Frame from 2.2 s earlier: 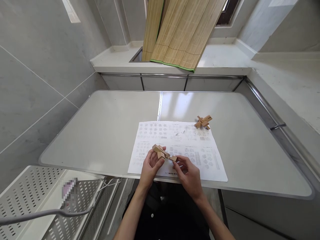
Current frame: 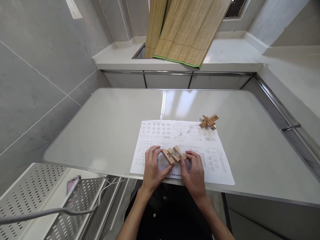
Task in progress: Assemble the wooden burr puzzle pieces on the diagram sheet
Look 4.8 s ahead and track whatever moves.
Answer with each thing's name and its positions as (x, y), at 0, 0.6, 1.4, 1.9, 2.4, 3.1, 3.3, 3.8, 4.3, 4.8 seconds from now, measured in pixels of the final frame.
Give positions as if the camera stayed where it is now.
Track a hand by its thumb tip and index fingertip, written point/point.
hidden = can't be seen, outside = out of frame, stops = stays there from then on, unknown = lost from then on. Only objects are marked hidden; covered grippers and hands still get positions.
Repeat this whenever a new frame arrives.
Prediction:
light wooden burr puzzle pieces: (173, 155) (171, 155) (169, 154) (145, 129) stops
left hand: (172, 163)/(166, 150) (173, 164)/(168, 147) (174, 160)/(173, 142) (152, 131)/(145, 121) (152, 131)/(145, 121) (169, 159)/(164, 163) stops
right hand: (183, 158)/(183, 157) (181, 160)/(179, 156) (180, 160)/(178, 157) (181, 160)/(178, 158) (180, 160)/(177, 159) (179, 162)/(176, 160) (179, 161)/(175, 159) (178, 161)/(175, 160) (178, 162)/(174, 161) (201, 128)/(201, 134)

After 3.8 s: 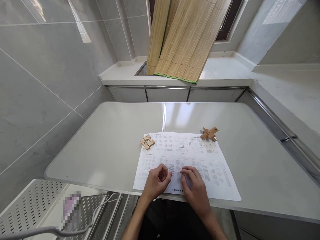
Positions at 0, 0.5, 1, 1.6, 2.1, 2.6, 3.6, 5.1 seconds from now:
brown slotted wooden cross puzzle pieces: (210, 134) (210, 134) (210, 134) (206, 134) (182, 173) (178, 181) (177, 179) (175, 177)
left hand: (172, 173)/(167, 178) (171, 172)/(166, 176) (172, 173)/(168, 177) (172, 173)/(168, 177) (176, 177)/(171, 166) (182, 208)/(180, 170) (184, 198)/(176, 167) (182, 194)/(173, 164)
right hand: (183, 175)/(180, 174) (183, 177)/(179, 175) (204, 141)/(204, 146) (203, 132)/(207, 142) (188, 176)/(193, 191) (184, 181)/(193, 197) (184, 176)/(180, 176) (185, 182)/(181, 175)

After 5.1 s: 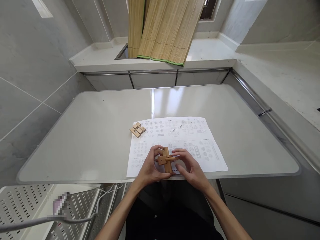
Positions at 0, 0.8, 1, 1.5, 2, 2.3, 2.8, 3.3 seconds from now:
brown slotted wooden cross puzzle pieces: (166, 160) (168, 162) (168, 163) (169, 163) (165, 159) (165, 159) (171, 152) (169, 152)
left hand: (174, 175)/(164, 148) (175, 178)/(169, 153) (175, 178)/(169, 152) (175, 179)/(168, 153) (172, 175)/(165, 151) (173, 176)/(166, 151) (169, 158)/(169, 158) (165, 156)/(163, 169)

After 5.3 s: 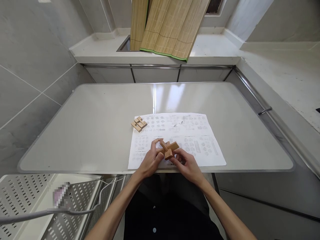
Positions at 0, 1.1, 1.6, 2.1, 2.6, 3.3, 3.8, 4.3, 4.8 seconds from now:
brown slotted wooden cross puzzle pieces: (168, 149) (167, 154) (170, 158) (170, 157) (170, 156) (168, 156) (162, 156) (163, 160) (176, 156)
left hand: (166, 152)/(163, 140) (174, 166)/(169, 144) (177, 174)/(171, 146) (177, 173)/(171, 146) (176, 170)/(169, 144) (175, 165)/(166, 144) (169, 163)/(158, 142) (171, 172)/(159, 147) (183, 172)/(175, 140)
right hand: (170, 157)/(171, 157) (171, 159)/(171, 158) (176, 156)/(173, 156) (176, 157)/(174, 157) (176, 158)/(175, 156) (168, 167)/(172, 143) (179, 155)/(185, 137) (179, 157)/(179, 143) (187, 159)/(183, 159)

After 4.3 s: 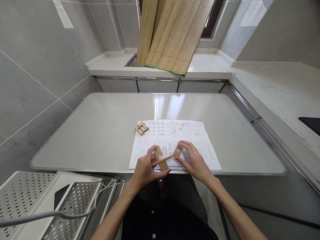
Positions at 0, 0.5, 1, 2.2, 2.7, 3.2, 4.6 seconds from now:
brown slotted wooden cross puzzle pieces: (162, 159) (174, 155) (177, 147) (178, 148) (178, 149) (182, 149) (139, 141)
left hand: (170, 170)/(160, 147) (181, 169)/(174, 142) (183, 154)/(182, 141) (173, 142)/(165, 150) (175, 142)/(168, 147) (188, 154)/(189, 143) (131, 139)/(127, 134)
right hand: (177, 157)/(177, 145) (183, 157)/(180, 158) (188, 150)/(184, 151) (192, 143)/(191, 152) (190, 143)/(189, 148) (189, 144)/(189, 148) (189, 148)/(188, 150)

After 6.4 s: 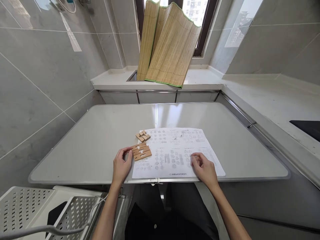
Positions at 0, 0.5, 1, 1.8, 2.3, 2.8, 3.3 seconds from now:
left hand: (131, 151)/(132, 149) (131, 151)/(132, 149) (131, 151)/(132, 150) (131, 151)/(132, 150) (134, 147)/(133, 143) (148, 137)/(144, 129) (148, 135)/(143, 128)

